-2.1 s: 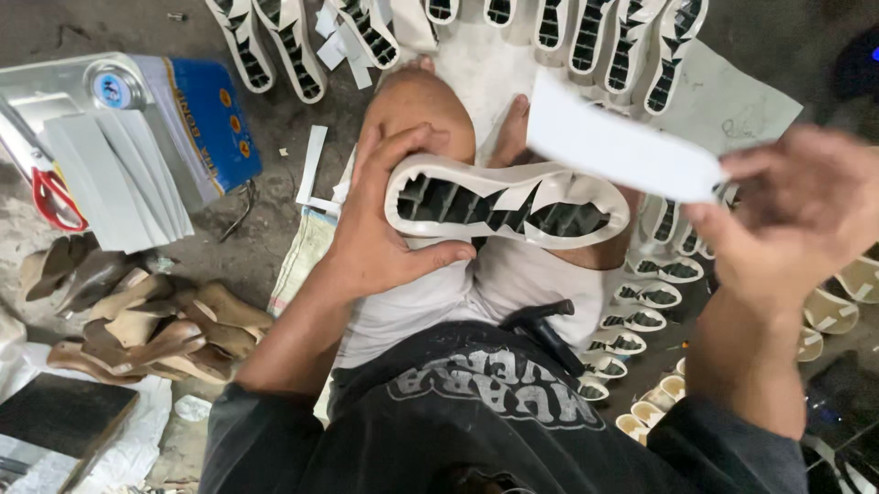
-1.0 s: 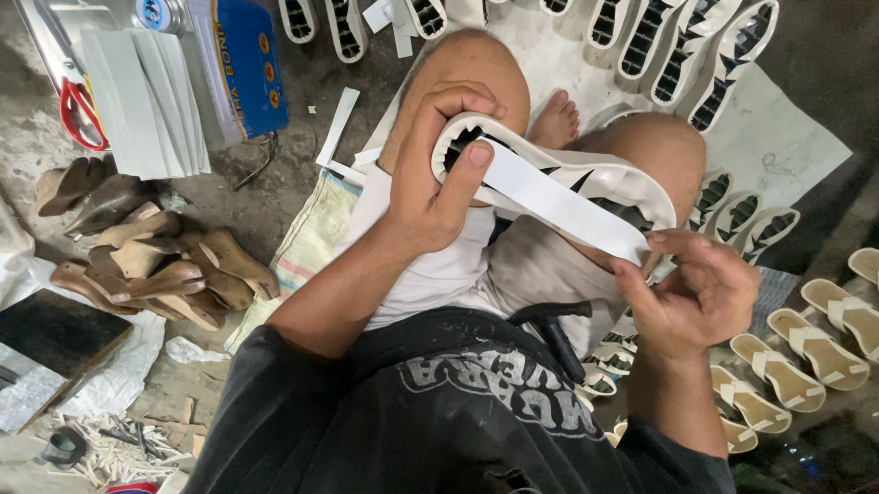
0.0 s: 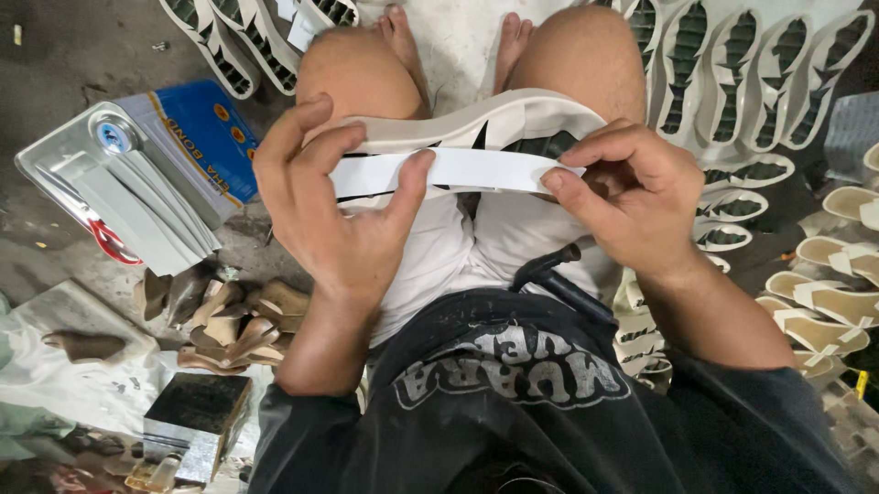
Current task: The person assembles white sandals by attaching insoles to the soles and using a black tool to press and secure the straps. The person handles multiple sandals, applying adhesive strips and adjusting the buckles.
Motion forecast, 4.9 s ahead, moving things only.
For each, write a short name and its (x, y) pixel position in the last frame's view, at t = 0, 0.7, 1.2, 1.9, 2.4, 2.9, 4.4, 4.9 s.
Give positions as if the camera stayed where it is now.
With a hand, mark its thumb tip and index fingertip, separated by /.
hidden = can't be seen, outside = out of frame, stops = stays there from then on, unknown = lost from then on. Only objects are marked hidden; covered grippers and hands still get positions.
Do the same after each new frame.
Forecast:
white wedge sandal sole: (460, 144) (476, 134) (491, 132) (497, 140) (505, 139) (499, 140) hidden hidden
white insert strip: (453, 170) (473, 167) (481, 163) (496, 154) (503, 153) (499, 155) hidden hidden
left hand: (423, 151)/(354, 133) (463, 175)/(376, 121) (464, 149)/(391, 120) (519, 149)/(445, 110) (523, 143)/(455, 106) (527, 141)/(450, 73) outside outside
right hand: (556, 176)/(577, 157) (553, 173)/(575, 153) (550, 173)/(575, 151) (549, 167)/(584, 132) (540, 170)/(632, 93) (555, 147)/(589, 93) unknown

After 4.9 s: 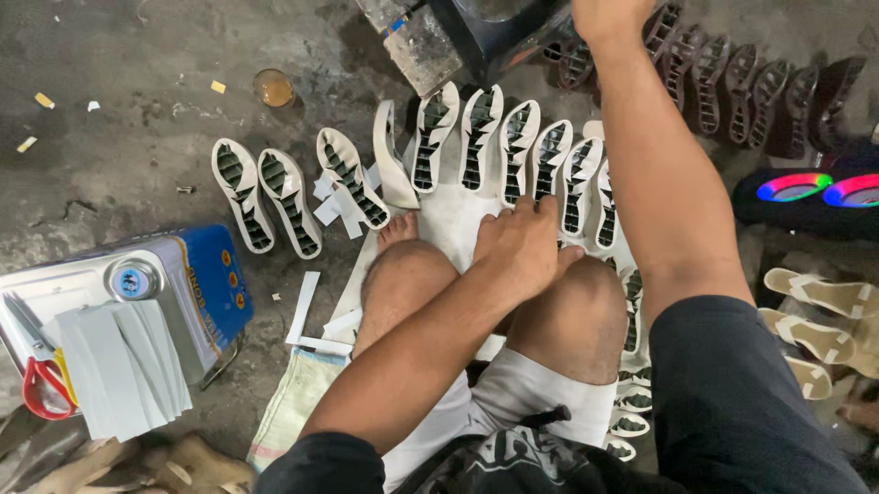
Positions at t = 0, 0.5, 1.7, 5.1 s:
white wedge sandal sole: hidden (597, 240) hidden (506, 302)
left hand: (577, 253)/(544, 213) (597, 303)/(632, 207) (595, 350)/(637, 307) (465, 291)/(397, 209)

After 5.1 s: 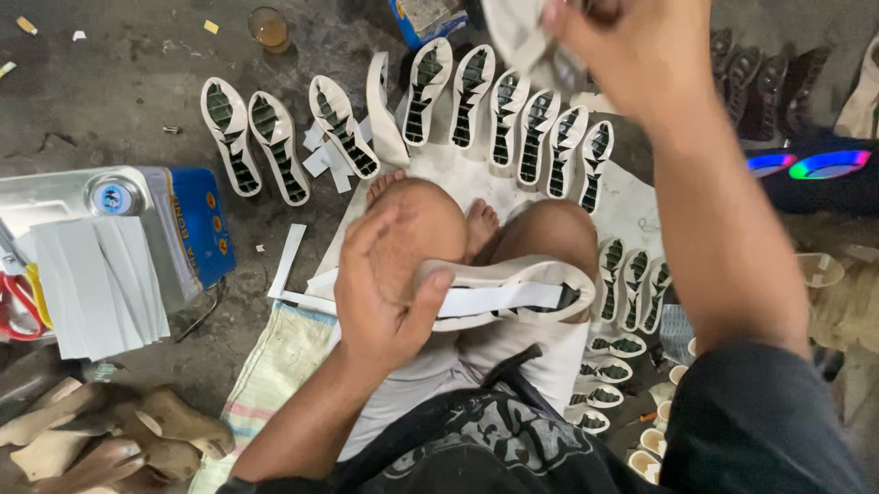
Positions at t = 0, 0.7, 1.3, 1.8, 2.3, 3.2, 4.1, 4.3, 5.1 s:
white wedge sandal sole: (501, 292) (491, 279) (454, 307) (424, 329) (415, 327) (418, 332) (501, 293) (522, 320) (495, 331)
white insert strip: (497, 298) (485, 279) (454, 311) hidden hidden hidden hidden hidden hidden
white sandal insole with buckled straps: hidden (692, 397) (578, 396) (470, 386) (462, 386) (463, 387) (583, 311) (569, 327) (531, 340)
left hand: (466, 283)/(403, 201) (532, 427)/(583, 359) (436, 288)/(423, 239) (368, 389)/(435, 300) (369, 391)/(436, 308) (446, 345)/(442, 321) (476, 373)/(460, 313) (532, 416)/(509, 329) (532, 390)/(490, 315)

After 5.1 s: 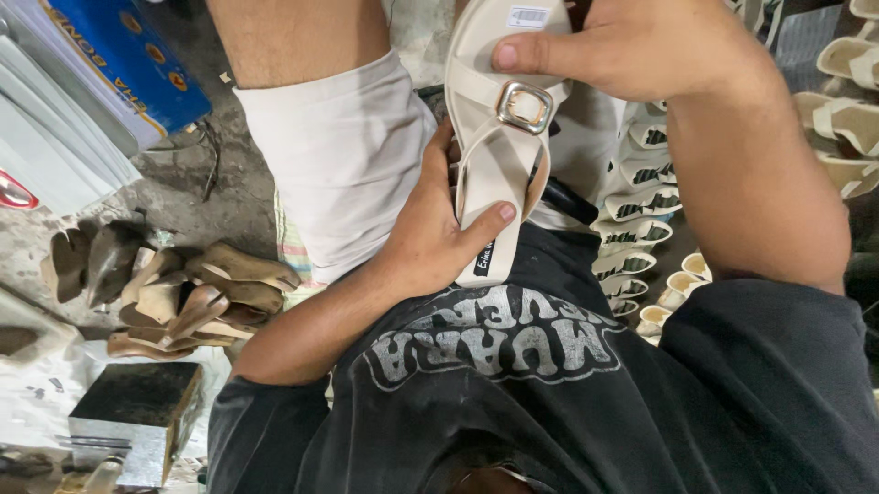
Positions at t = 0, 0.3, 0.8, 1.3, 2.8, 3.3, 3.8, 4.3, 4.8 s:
white wedge sandal sole: (460, 137) (470, 146) (450, 125) (446, 112) (549, 147) (516, 140) (532, 168) (538, 171) (458, 19)
white sandal insole with buckled straps: (501, 137) (500, 136) (498, 152) (491, 154) (546, 227) (512, 223) (520, 245) (524, 249) (479, 161)
left hand: (513, 208)/(447, 115) (509, 216)/(454, 117) (484, 169)/(481, 61) (498, 163)/(481, 66) (516, 229)/(547, 85) (477, 86)/(589, 86) (508, 119)/(590, 109) (521, 166)/(598, 63) (488, 72)/(491, 19)
right hand: (495, 52)/(507, 31) (501, 60)/(493, 44) (484, 82)/(475, 58) (480, 85)/(464, 26) (606, 214)/(630, 146) (570, 195)/(642, 161) (589, 187)/(631, 155) (560, 192)/(605, 140) (521, 54)/outside

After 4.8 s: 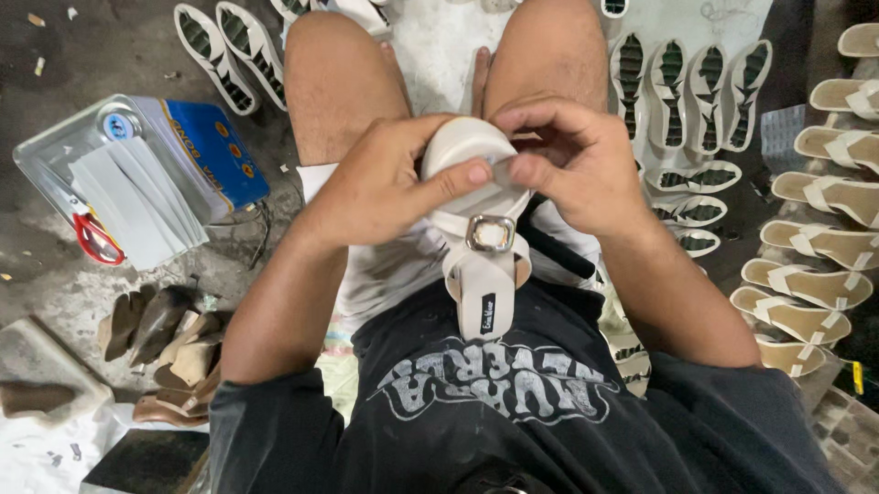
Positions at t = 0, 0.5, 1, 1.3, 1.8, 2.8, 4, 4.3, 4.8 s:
white wedge sandal sole: (467, 140) (435, 160) (438, 156) (425, 123) (448, 248) (424, 157) (422, 111) (393, 128) (434, 250)
white sandal insole with buckled straps: (481, 233) (446, 133) (451, 155) (439, 187) (471, 260) (433, 165) (427, 96) (404, 126) (459, 275)
left hand: (485, 173)/(489, 140) (357, 135)/(369, 36) (455, 160)/(411, 93) (380, 214)/(377, 95) (453, 261)/(425, 173) (411, 135)/(399, 91) (374, 89)/(366, 35) (398, 119)/(353, 56) (447, 148)/(507, 149)
right hand: (510, 162)/(503, 115) (488, 182)/(474, 142) (478, 184)/(473, 153) (487, 206)/(490, 156) (455, 232)/(452, 138) (467, 187)/(466, 161) (453, 230)/(454, 127) (454, 220)/(446, 132) (527, 252)/(485, 175)

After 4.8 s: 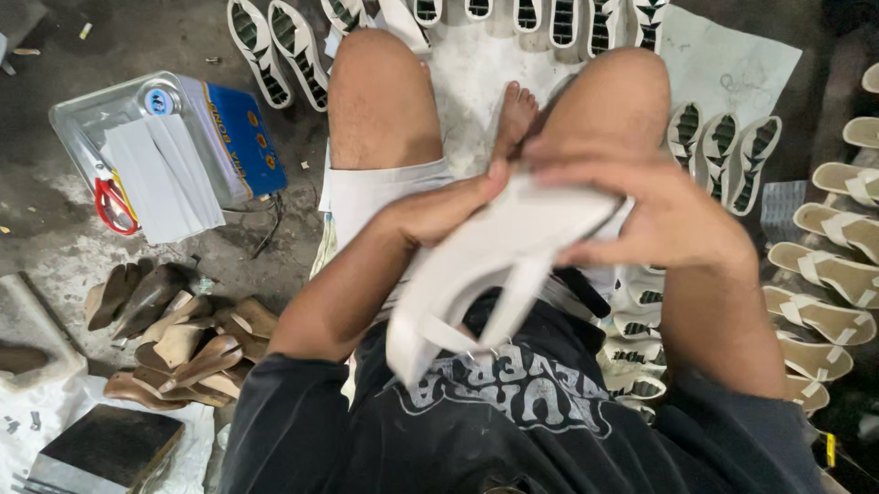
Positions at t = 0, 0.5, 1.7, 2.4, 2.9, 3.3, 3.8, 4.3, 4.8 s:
white wedge sandal sole: (481, 254) (466, 207) (471, 201) (476, 208) (477, 198) (484, 182) (500, 138) (509, 147) (514, 161)
white sandal insole with buckled straps: (501, 281) (505, 225) (497, 203) (504, 211) (506, 215) (517, 165) (537, 123) (551, 135) (553, 153)
black hammer-like tool: (577, 288) (568, 259) (563, 210) (565, 197) (569, 100) (594, 225) (644, 271) (655, 286) (651, 273)
left hand: (514, 160)/(558, 173) (458, 167)/(447, 127) (503, 128)/(499, 112) (506, 132)/(503, 109) (522, 148)/(506, 82) (519, 229)/(509, 140) (522, 211)/(563, 160) (539, 216)/(580, 186) (536, 236)/(570, 211)
right hand: (572, 268)/(544, 190) (558, 283)/(575, 237) (519, 204)/(525, 192) (519, 188)/(527, 177) (526, 109)/(520, 101) (542, 228)/(543, 209) (581, 260)/(587, 243) (586, 278)/(591, 257) (587, 272)/(587, 253)

